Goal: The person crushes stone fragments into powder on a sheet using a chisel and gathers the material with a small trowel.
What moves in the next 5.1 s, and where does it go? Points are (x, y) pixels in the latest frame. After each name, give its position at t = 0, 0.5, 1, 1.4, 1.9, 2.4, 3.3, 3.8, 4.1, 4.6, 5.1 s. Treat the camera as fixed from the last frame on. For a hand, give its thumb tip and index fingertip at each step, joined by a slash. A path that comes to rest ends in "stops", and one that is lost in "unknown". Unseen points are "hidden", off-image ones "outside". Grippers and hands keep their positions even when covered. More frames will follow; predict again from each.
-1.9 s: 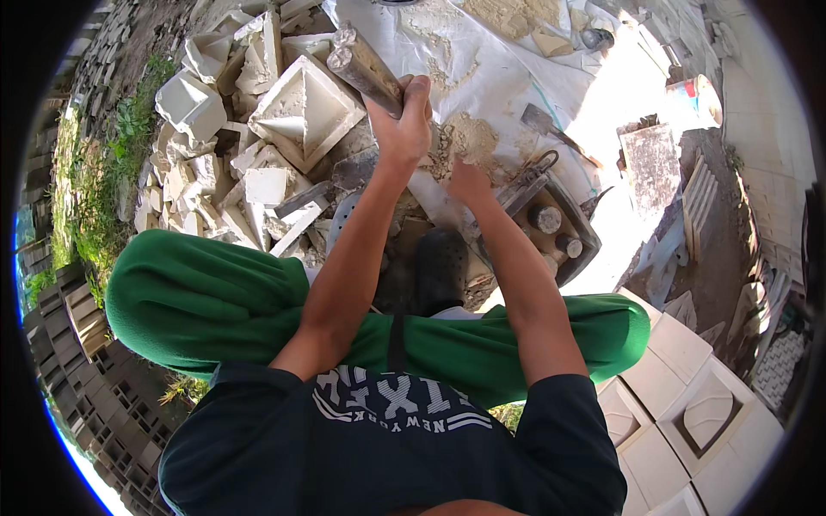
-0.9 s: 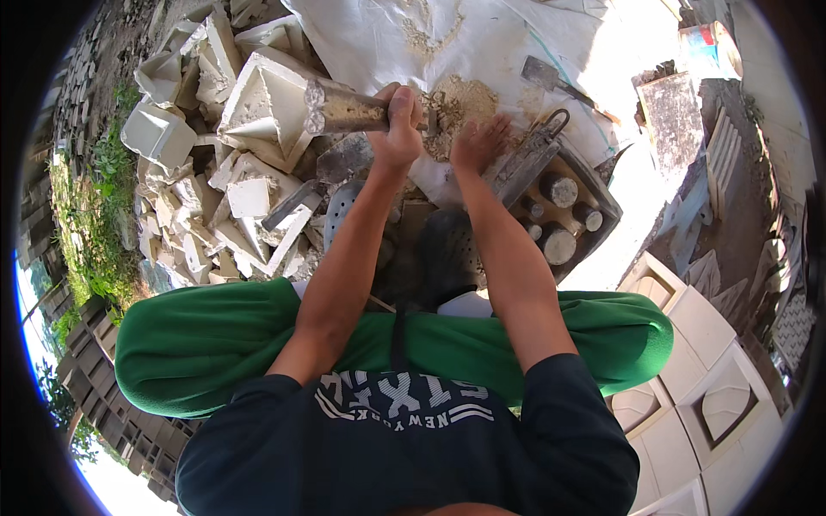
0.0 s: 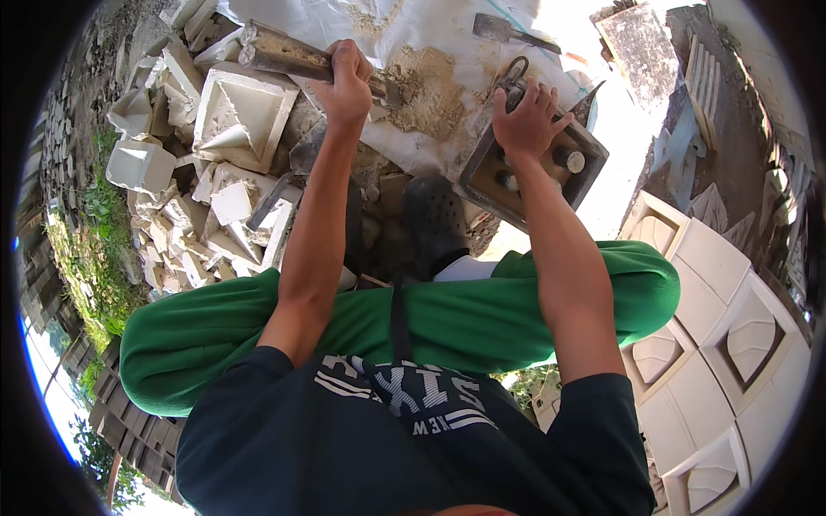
long heavy metal chisel: (316, 67) (345, 61) (361, 59) (369, 58) (365, 54) (361, 39) (355, 40) (334, 47) (363, 63) (345, 54) (341, 56)
left hand: (349, 43)/(342, 73) (383, 44)/(372, 73) (403, 44)/(389, 75) (403, 43)/(390, 69) (394, 40)/(384, 67) (402, 23)/(385, 53) (393, 21)/(375, 51) (383, 27)/(367, 59) (395, 45)/(384, 73) (373, 32)/(364, 61) (375, 37)/(364, 66)

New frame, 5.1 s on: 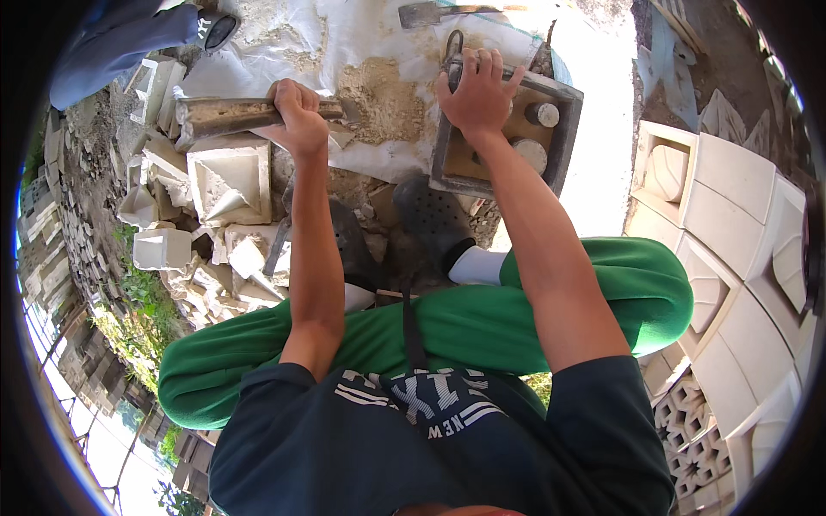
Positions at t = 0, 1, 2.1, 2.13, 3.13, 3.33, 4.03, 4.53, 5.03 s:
long heavy metal chisel: (265, 114) (236, 117) (284, 105) (278, 101) (234, 126) (281, 115) (236, 125) (271, 121) (297, 105)
left hand: (285, 84)/(288, 112) (262, 77)/(263, 113) (297, 79)/(297, 105) (292, 78)/(293, 104) (268, 86)/(267, 120) (298, 87)/(298, 112) (267, 85)/(269, 116) (293, 90)/(292, 118) (320, 84)/(317, 109)

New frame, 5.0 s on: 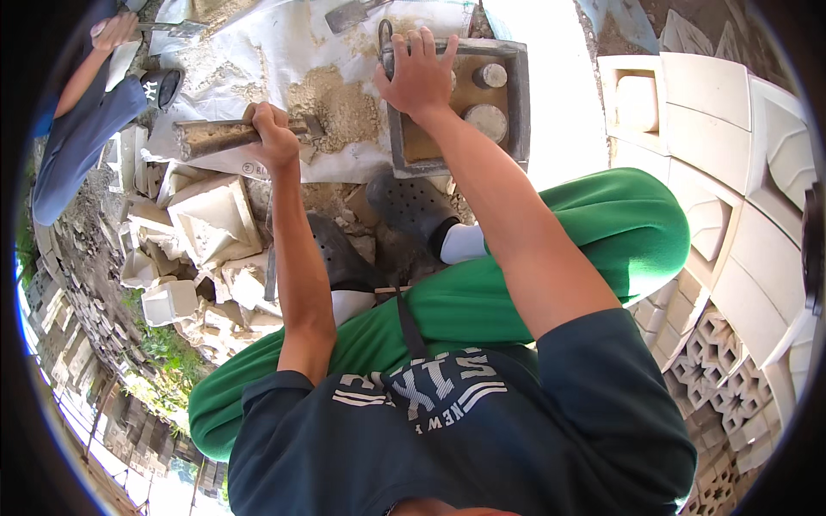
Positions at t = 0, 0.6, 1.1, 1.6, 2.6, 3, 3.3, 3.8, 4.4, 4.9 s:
long heavy metal chisel: (248, 133) (209, 157) (206, 164) (231, 142) (205, 156) (212, 152) (225, 134) (230, 113) (253, 75) (310, 84)
left hand: (263, 107)/(267, 131) (234, 120)/(238, 145) (223, 123)/(228, 152) (239, 117)/(240, 140) (220, 118)/(226, 145) (231, 116)/(233, 143) (236, 107)/(238, 129) (244, 88)/(248, 108) (270, 98)/(264, 71) (304, 154)/(281, 139)
right hand: (384, 61)/(402, 32) (389, 60)/(407, 31) (389, 62)/(407, 33) (386, 60)/(403, 32) (389, 61)/(407, 32) (390, 60)/(407, 31) (388, 60)/(403, 31) (390, 62)/(406, 33) (214, 65)/(228, 50) (283, 78)/(304, 90)

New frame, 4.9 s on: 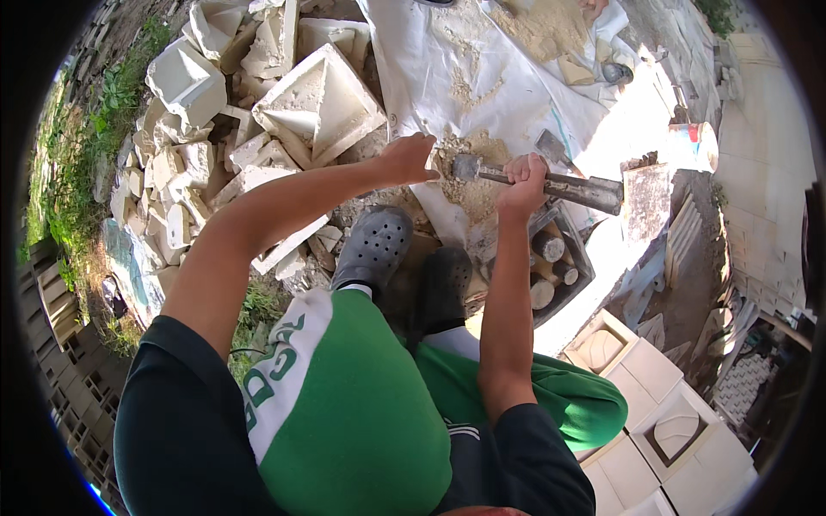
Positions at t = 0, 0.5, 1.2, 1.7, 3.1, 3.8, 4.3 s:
long heavy metal chisel: (539, 182) (544, 174) (553, 207) (558, 207) (558, 196) (546, 191) (544, 165)
small flat beige scraper piece: (431, 157) (447, 165) (440, 172) (444, 171) (447, 174) (450, 175) hidden
left hand: (436, 175)/(432, 143) (445, 181)/(452, 153) (441, 183)/(448, 155) (442, 182)/(450, 153) (454, 196)/(464, 141) (459, 190)/(466, 137) unknown
right hand: (536, 155)/(531, 177) (538, 152)/(536, 175) (538, 171)/(533, 195) (541, 169)/(535, 190) (546, 161)/(540, 183) (540, 158)/(537, 181) (540, 149)/(540, 170)

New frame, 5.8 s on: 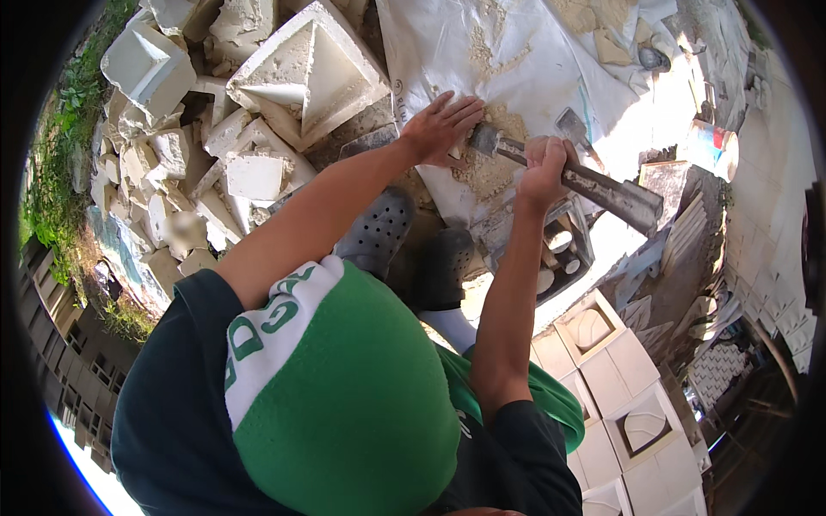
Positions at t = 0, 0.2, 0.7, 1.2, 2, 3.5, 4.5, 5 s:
long heavy metal chisel: (565, 172) (566, 166) (574, 181) (571, 206) (572, 201) (576, 207) (585, 201) (562, 194)
right hand: (571, 151)/(567, 174) (567, 143)/(564, 163) (560, 148)/(557, 172) (561, 163)/(556, 187) (554, 151)/(550, 173) (560, 152)/(555, 177) (558, 149)/(555, 174) (546, 157)/(542, 181)

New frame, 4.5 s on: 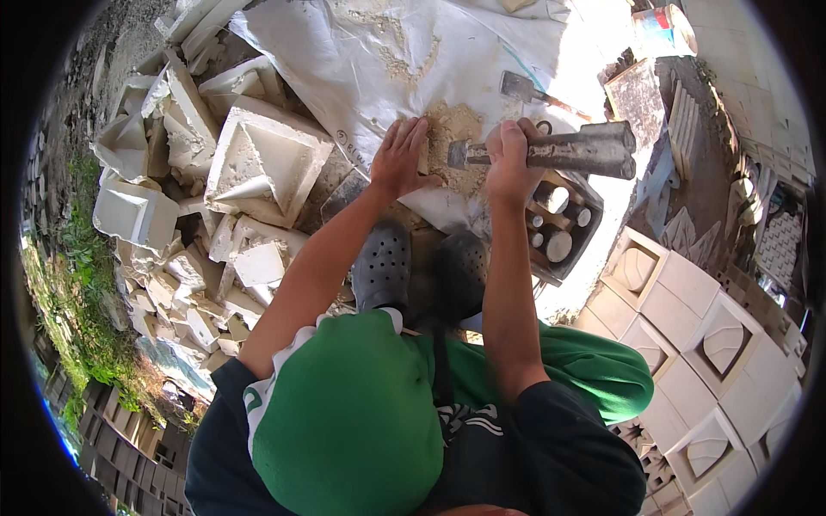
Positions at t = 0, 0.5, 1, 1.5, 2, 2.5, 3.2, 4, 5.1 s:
long heavy metal chisel: (545, 152) (521, 157) (570, 211) (550, 231) (533, 213) (536, 160) (554, 183) (561, 165) (548, 163)
small flat beige scraper piece: (423, 155) (425, 158) (412, 147) (416, 159) (405, 157) (407, 156) stops
left hand: (440, 178)/(423, 118) (437, 179)/(429, 124) (421, 164)/(412, 129) (421, 168)/(417, 144) (409, 165)/(401, 143) (413, 177)/(406, 147) (417, 173)/(413, 140) (414, 171)/(410, 141) (419, 177)/(415, 145)
right hand: (494, 117)/(503, 141) (488, 130)/(496, 154) (554, 179)/(549, 204) (539, 203)/(536, 225) (527, 187)/(521, 209) (518, 140)/(519, 163) (513, 144)/(516, 166) (526, 129)/(532, 158) (523, 135)/(526, 159)

